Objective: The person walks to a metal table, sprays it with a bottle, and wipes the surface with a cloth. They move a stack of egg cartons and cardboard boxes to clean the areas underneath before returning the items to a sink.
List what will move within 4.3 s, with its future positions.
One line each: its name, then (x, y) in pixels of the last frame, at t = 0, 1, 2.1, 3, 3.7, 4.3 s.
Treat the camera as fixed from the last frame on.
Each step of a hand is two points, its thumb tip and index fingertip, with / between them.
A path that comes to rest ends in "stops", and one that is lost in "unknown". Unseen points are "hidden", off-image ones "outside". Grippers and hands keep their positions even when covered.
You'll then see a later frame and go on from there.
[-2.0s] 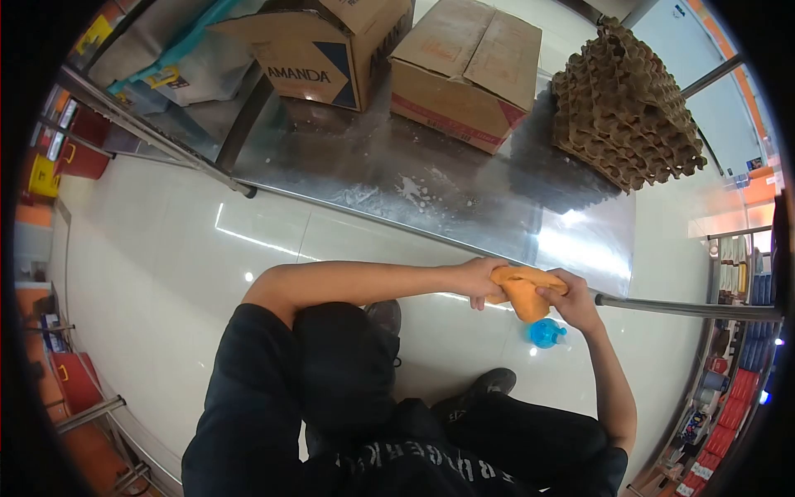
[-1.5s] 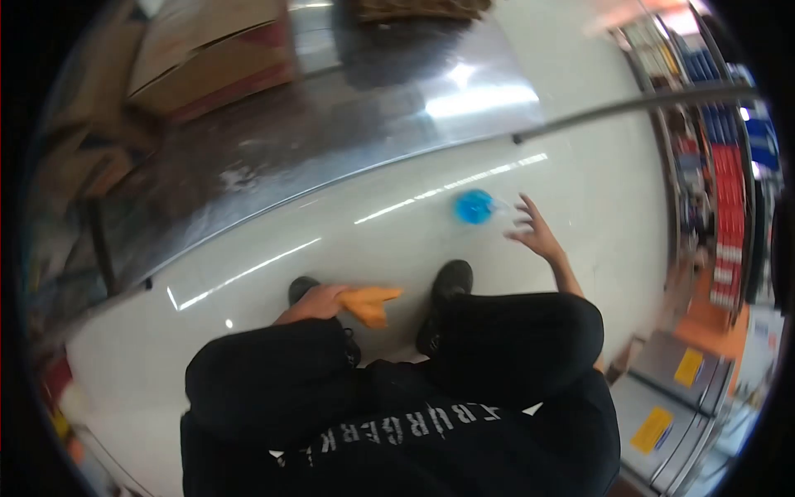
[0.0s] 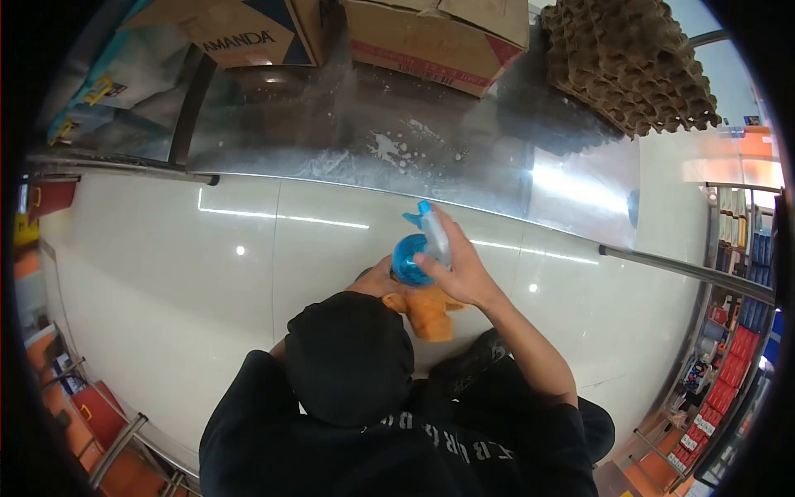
orange cloth: (429, 313) (421, 298) (419, 294) (419, 292) (435, 270) (420, 280)
blue spray bottle: (420, 251) (398, 242) (394, 243) (387, 242) (318, 224) (480, 219)
left hand: (416, 295)/(423, 252) (408, 279)/(410, 256) (407, 275)/(411, 252) (403, 274)/(412, 253) (409, 259)/(417, 247) (405, 269)/(421, 248)
right hand: (416, 263)/(426, 209) (381, 222)/(385, 218) (374, 217)/(381, 213) (365, 221)/(371, 215) (288, 191)/(300, 186) (445, 187)/(457, 177)

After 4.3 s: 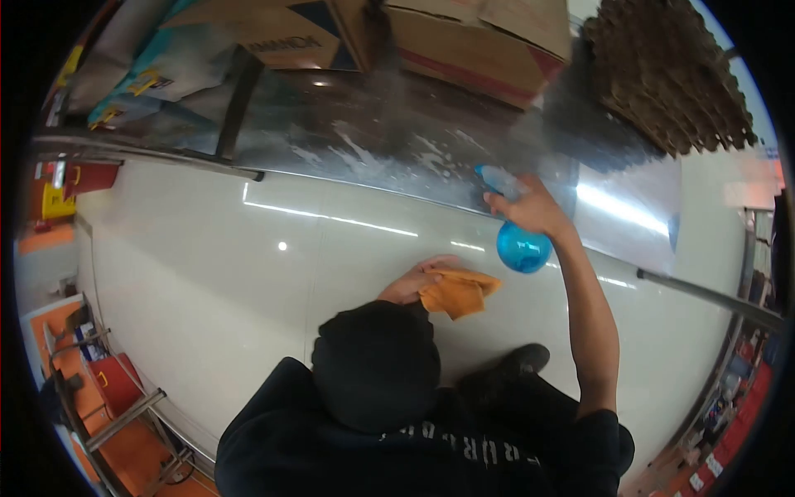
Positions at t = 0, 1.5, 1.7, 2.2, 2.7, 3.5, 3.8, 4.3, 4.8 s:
orange cloth: (456, 291) (459, 290) (459, 290) (459, 289) (469, 290) (479, 301) (477, 274) (474, 259) (468, 260)
blue spray bottle: (519, 234) (555, 251) (502, 227) (491, 223) (563, 310) (569, 327) (564, 291) (561, 284) (525, 258)
left hand: (441, 278)/(460, 259) (445, 277)/(460, 260) (444, 276)/(459, 259) (443, 275)/(459, 260) (454, 285)/(460, 269) (469, 293)/(470, 281) (461, 279)/(462, 262) (456, 273)/(457, 258) (452, 268)/(452, 254)
right hand: (486, 199)/(499, 189) (533, 221)/(529, 209) (476, 193)/(477, 181) (472, 208)/(472, 185) (552, 327)/(573, 288) (566, 327)/(571, 296) (567, 302)/(580, 281) (575, 308)/(591, 285) (521, 263)/(534, 246)

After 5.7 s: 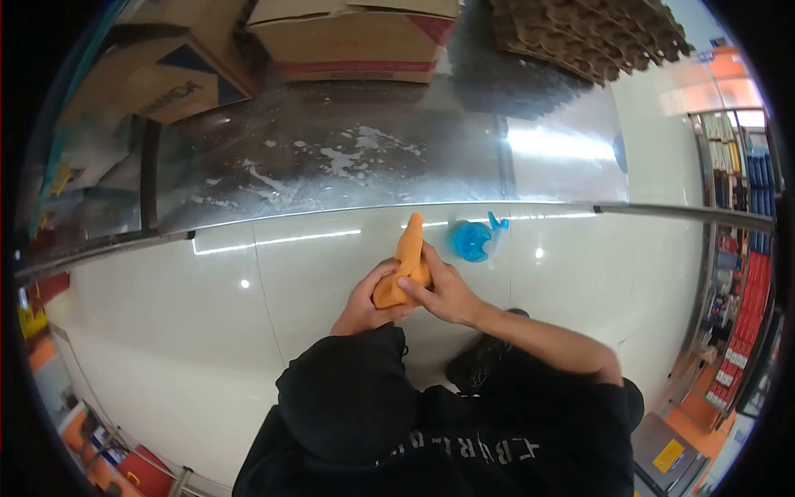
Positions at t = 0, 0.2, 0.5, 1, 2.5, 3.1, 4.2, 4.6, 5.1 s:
orange cloth: (405, 267) (417, 222) (456, 169) (397, 137) (296, 191) (312, 193) (318, 112) (390, 119) (281, 113)
left hand: (408, 307)/(403, 265) (400, 289)/(394, 238) (388, 293)/(389, 275) (390, 287)/(387, 287) (396, 288)/(395, 285) stops
right hand: (409, 280)/(419, 240) (424, 221)/(422, 200) (458, 167)/(467, 143) (365, 163)/(386, 124) (281, 207)/(282, 200) (285, 207)/(287, 201) (295, 118)/(299, 105) (364, 113)/(377, 96) (254, 124)/(261, 96)

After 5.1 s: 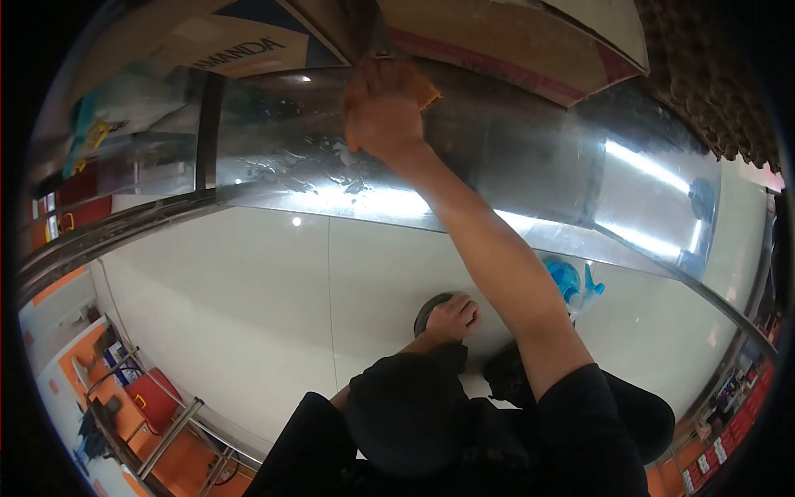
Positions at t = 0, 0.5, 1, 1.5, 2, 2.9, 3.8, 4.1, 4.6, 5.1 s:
orange cloth: (390, 94) (373, 109) (391, 162) (298, 156) (220, 154) (263, 120) (212, 135) (242, 105) (221, 167) (206, 163)
left hand: (476, 310)/(471, 311) (474, 311)/(471, 309) (294, 304)/(276, 299) stops
right hand: (353, 102)/(365, 68) (350, 126)/(344, 93) (366, 183)/(370, 142) (280, 177)/(280, 151) (207, 171)/(207, 159) (237, 135)/(237, 117) (202, 141)/(198, 130) (220, 123)/(220, 114) (213, 189)/(209, 183) (198, 150)/(200, 146)

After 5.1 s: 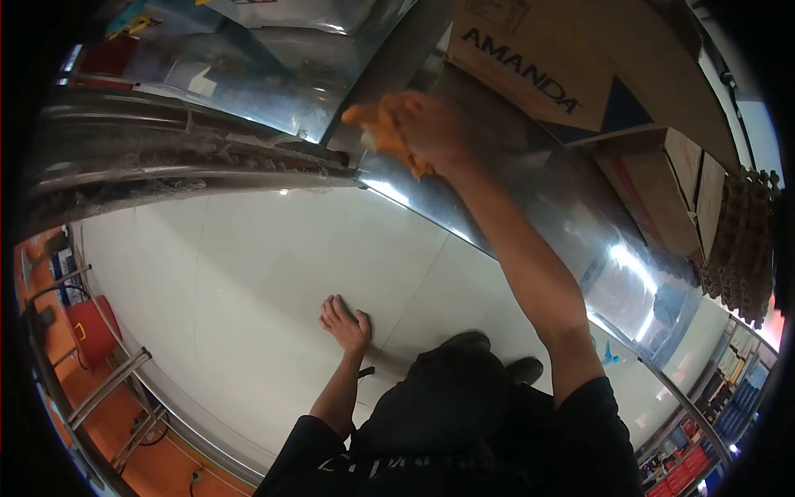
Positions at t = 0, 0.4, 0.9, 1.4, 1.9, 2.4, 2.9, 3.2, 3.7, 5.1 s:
orange cloth: (390, 132) (381, 179) (383, 175) (388, 154) (647, 282) (563, 216) (572, 196) (648, 282) (568, 264) (689, 291)
left hand: (357, 313)/(335, 296) (357, 312)/(335, 295) (357, 313)/(335, 296) (357, 312)/(335, 296) (355, 311)/(335, 296) (351, 307)/(334, 294) (356, 308)/(333, 295) (360, 309)/(335, 294) (364, 305)/(344, 290) (592, 292)/(603, 272)
right hand: (393, 112)/(389, 106) (368, 166)/(365, 156) (370, 163)/(373, 153) (371, 160)/(379, 146) (645, 277)/(651, 275) (556, 216)/(567, 207) (564, 194)/(571, 190) (648, 274)/(654, 271) (566, 266)/(573, 265) (685, 280)/(692, 282)

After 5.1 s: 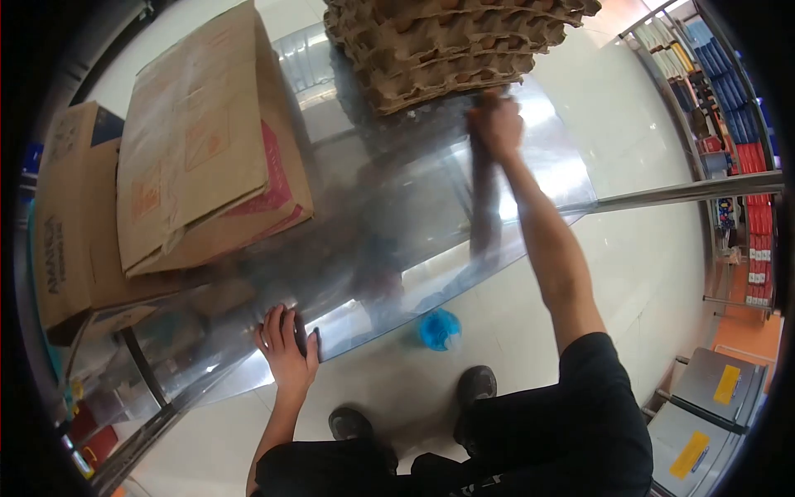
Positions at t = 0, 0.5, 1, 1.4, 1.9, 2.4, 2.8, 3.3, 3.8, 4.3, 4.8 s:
orange cloth: (492, 112) (468, 116) (461, 117) (417, 138) (385, 169) (376, 164) (397, 200) (394, 284) (360, 325) (318, 300) (339, 283)
blue spray bottle: (440, 331) (440, 331) (440, 331) (440, 331) (440, 331) (440, 331) (440, 331) (440, 331) (440, 331) (440, 331) (454, 348)
left hand: (312, 335)/(291, 314) (318, 299)/(306, 277) (321, 299)/(311, 271) (320, 296)/(309, 270) (320, 295)/(310, 269) (320, 297)/(310, 270) (320, 297)/(309, 269) (313, 291)/(308, 267) (321, 299)/(339, 285) (321, 304)/(303, 274) (358, 297)/(330, 272)
right hand: (467, 114)/(482, 100) (447, 124)/(456, 105) (436, 120)/(457, 96) (405, 146)/(410, 114) (380, 167)/(386, 145) (377, 162)/(378, 135) (413, 170)/(384, 177) (392, 262)/(400, 247) (362, 323)/(375, 285) (468, 370)/(474, 328) (446, 339)/(459, 335)

